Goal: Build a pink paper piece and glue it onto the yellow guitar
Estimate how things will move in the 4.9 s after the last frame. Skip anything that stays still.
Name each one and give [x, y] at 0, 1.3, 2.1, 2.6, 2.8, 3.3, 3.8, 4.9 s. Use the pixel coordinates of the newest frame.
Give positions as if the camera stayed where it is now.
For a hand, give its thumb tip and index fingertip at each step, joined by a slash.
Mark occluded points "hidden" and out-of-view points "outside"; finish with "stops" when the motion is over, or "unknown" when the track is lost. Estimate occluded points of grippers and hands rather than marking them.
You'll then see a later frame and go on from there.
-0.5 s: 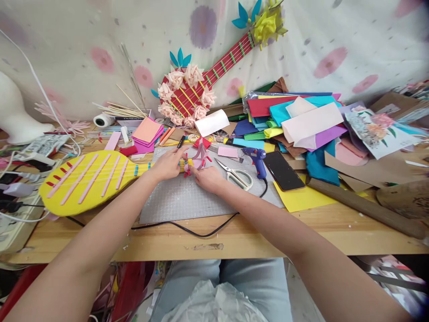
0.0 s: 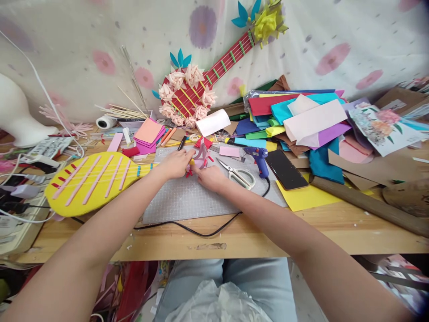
yellow paper guitar: [105, 179] [105, 179] [104, 179] [101, 180] [100, 180] [101, 180] [102, 179] [106, 205]
blue hot glue gun: [259, 157] [259, 157] [259, 157] [259, 157] [259, 157] [258, 156] [266, 150] [245, 116]
left hand: [184, 166]/[193, 156] [184, 166]/[192, 155] [186, 167]/[194, 152] [183, 167]/[195, 152] [185, 167]/[194, 152] [183, 171]/[194, 154] [183, 173]/[195, 155] [197, 172]/[202, 151]
right hand: [199, 176]/[191, 165] [200, 174]/[191, 165] [201, 176]/[191, 165] [253, 170]/[248, 168] [262, 164]/[267, 158] [252, 164]/[256, 161] [256, 154]/[259, 152] [233, 129]/[239, 136]

